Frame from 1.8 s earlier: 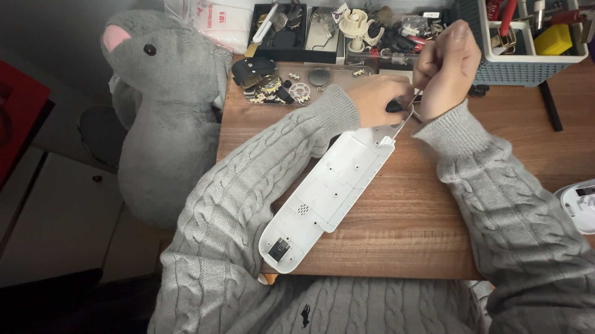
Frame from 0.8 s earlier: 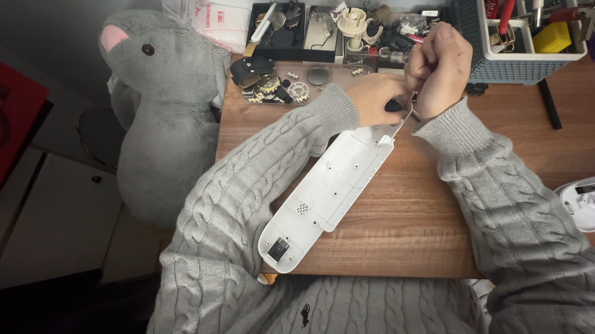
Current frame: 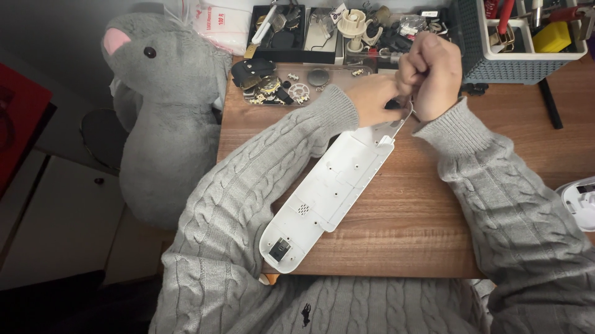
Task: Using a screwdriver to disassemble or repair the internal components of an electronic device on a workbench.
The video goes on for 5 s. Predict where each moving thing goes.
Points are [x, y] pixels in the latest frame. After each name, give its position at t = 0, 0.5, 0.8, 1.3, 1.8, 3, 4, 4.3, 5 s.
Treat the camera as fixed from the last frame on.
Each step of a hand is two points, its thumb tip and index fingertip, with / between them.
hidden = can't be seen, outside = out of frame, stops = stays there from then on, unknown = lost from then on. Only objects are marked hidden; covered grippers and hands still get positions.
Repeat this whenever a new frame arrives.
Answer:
right hand: [429, 35]/[424, 69] [448, 40]/[435, 38] [434, 51]/[431, 42] [424, 67]/[446, 21] [429, 58]/[454, 16] [443, 52]/[441, 25] [428, 63]/[456, 30] [428, 63]/[456, 27] [430, 62]/[453, 23]

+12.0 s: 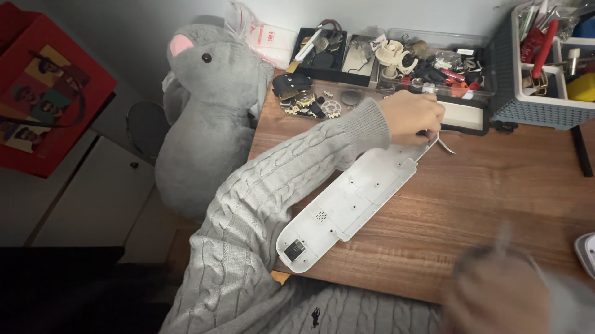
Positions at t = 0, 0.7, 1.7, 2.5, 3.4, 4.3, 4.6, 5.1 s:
red-handled screwdriver: [502, 249] [457, 93] [452, 87] [442, 85] [439, 82] stops
left hand: [426, 140]/[421, 141] [411, 119]/[413, 120] [408, 127]/[413, 119] [405, 127]/[410, 122] [403, 125]/[410, 121] [404, 126]/[410, 124] [405, 125]/[410, 124] [413, 127]/[410, 124]
right hand: [429, 305]/[442, 280] [470, 81]/[467, 70] [444, 83]/[465, 60] [432, 82]/[447, 65] [430, 74]/[438, 64] [426, 75]/[429, 67] [430, 73]/[430, 66] [443, 76]/[437, 63]

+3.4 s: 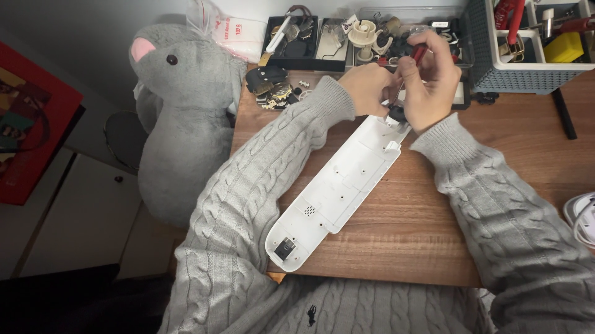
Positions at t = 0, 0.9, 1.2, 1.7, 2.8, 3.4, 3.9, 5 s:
left hand: [384, 109]/[390, 104] [385, 109]/[391, 107] [385, 108]/[391, 107] [393, 110]/[391, 107] [390, 104]/[386, 106] [391, 105]/[380, 104] [392, 105]/[381, 102] [397, 104]/[387, 102]
right hand: [403, 54]/[410, 41] [400, 54]/[401, 46] [403, 53]/[402, 45] [415, 54]/[408, 41] [403, 65]/[424, 32] [414, 62]/[439, 26] [417, 67]/[425, 38] [406, 66]/[417, 33]

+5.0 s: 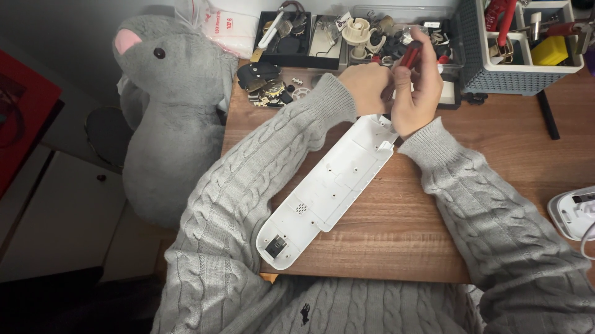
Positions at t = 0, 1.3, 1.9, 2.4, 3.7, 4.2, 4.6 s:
red-handled screwdriver: [406, 65] [436, 59] [424, 63] [423, 67] [413, 64] [414, 55] [411, 60]
right hand: [403, 64]/[415, 30] [452, 51]/[466, 22] [430, 63]/[448, 31] [423, 69]/[450, 32] [410, 67]/[425, 37] [411, 59]/[424, 28] [408, 62]/[423, 31]

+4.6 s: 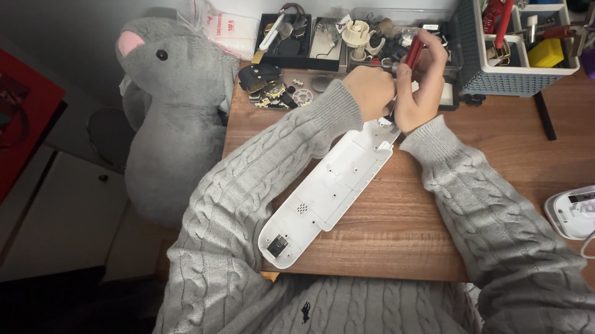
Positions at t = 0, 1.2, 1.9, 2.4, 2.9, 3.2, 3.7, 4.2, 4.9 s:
right hand: [406, 63]/[420, 33] [411, 67]/[428, 37] stops

